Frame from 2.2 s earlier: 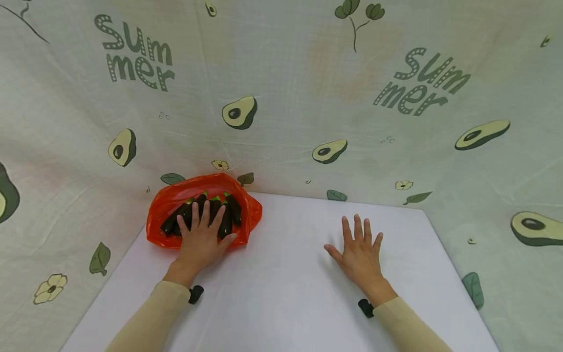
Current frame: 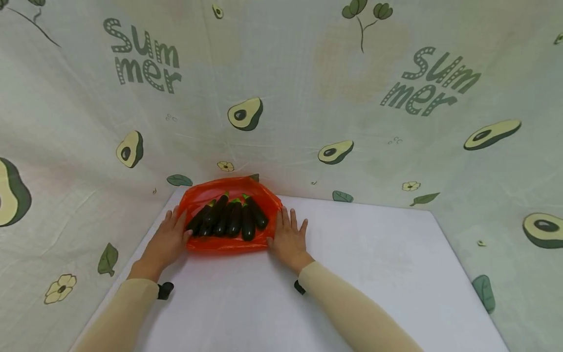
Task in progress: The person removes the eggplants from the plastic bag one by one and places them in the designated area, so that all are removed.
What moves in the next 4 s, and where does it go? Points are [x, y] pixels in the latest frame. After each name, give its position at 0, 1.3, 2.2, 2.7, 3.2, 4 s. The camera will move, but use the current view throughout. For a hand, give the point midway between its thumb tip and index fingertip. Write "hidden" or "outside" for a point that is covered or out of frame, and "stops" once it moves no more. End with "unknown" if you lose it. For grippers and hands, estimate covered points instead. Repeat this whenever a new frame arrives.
red plastic bag: [229, 215] [295, 238] [297, 239] [296, 237] [297, 238] [298, 242]
dark eggplant with green stem: [258, 213] [322, 236] [323, 233] [323, 233] [320, 230] [321, 235]
dark eggplant with green stem: [248, 222] [311, 244] stops
dark eggplant with green stem: [234, 219] [298, 238] stops
left hand: [185, 224] [249, 245] [253, 237] [256, 238] stops
right hand: [273, 226] [345, 257] [345, 256] [332, 233] [319, 222] [319, 228]

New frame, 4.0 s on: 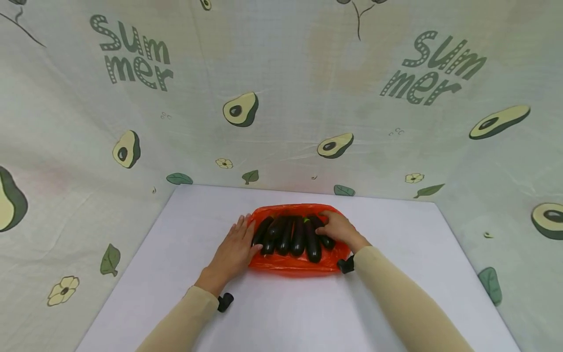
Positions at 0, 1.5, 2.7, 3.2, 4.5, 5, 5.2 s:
dark eggplant with green stem: [322, 232] [320, 229] [367, 220] [361, 224] [359, 228] [354, 229] [354, 229]
right hand: [320, 224] [320, 220] [371, 211] [363, 217] [362, 222] stops

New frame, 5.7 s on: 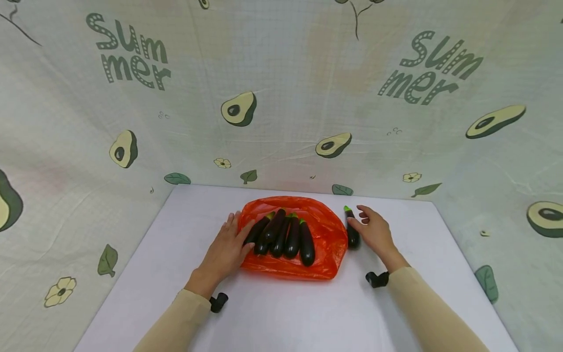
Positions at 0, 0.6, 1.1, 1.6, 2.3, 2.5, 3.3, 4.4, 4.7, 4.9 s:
dark eggplant with green stem: [306, 242] [306, 242] [306, 242] [306, 243] [307, 243] [308, 242] [316, 232] [346, 221] [359, 216] [366, 215]
right hand: [358, 214] [335, 215] [311, 229] [308, 232] [304, 234] [306, 234] [316, 224] [349, 214] [363, 208] [370, 208]

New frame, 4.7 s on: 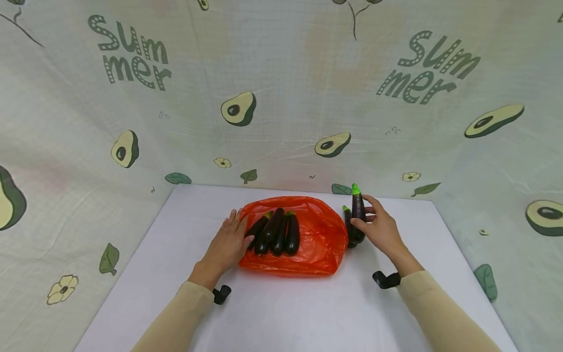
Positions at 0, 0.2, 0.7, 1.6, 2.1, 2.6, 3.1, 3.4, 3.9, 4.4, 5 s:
dark eggplant with green stem: [358, 215] [365, 214] [370, 219] [367, 227] stops
right hand: [362, 208] [369, 207] [376, 213] [371, 221] [369, 223] [370, 223] [369, 218] [366, 215] [341, 207] [308, 215] [297, 222]

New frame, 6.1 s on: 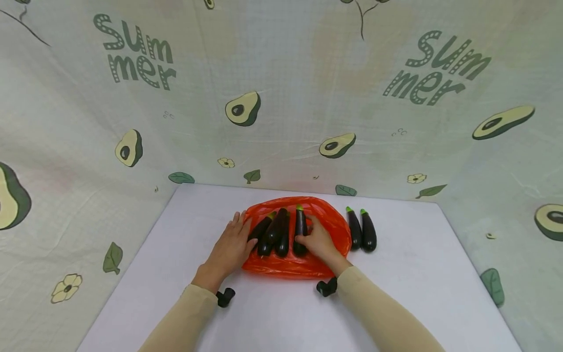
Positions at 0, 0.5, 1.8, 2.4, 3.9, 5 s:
dark eggplant with green stem: [301, 232] [303, 232] [317, 228] [330, 225] [377, 216] [386, 227]
right hand: [302, 228] [305, 228] [319, 224] [333, 221] [383, 210] [393, 220]

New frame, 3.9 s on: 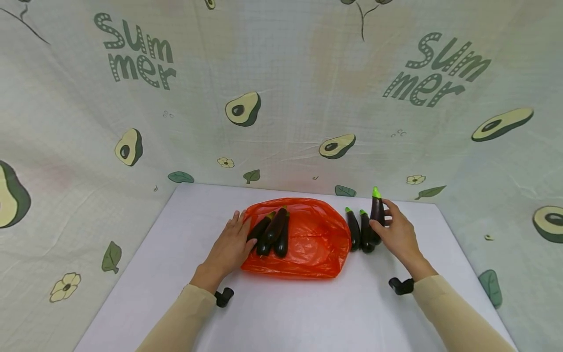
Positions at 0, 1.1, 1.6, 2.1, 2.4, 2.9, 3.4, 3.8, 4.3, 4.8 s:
dark eggplant with green stem: [376, 217] [385, 228] [383, 231] stops
right hand: [383, 211] [392, 221] [387, 224] [387, 227] [388, 227] [388, 223] [379, 215] [365, 211] [328, 215] [296, 224]

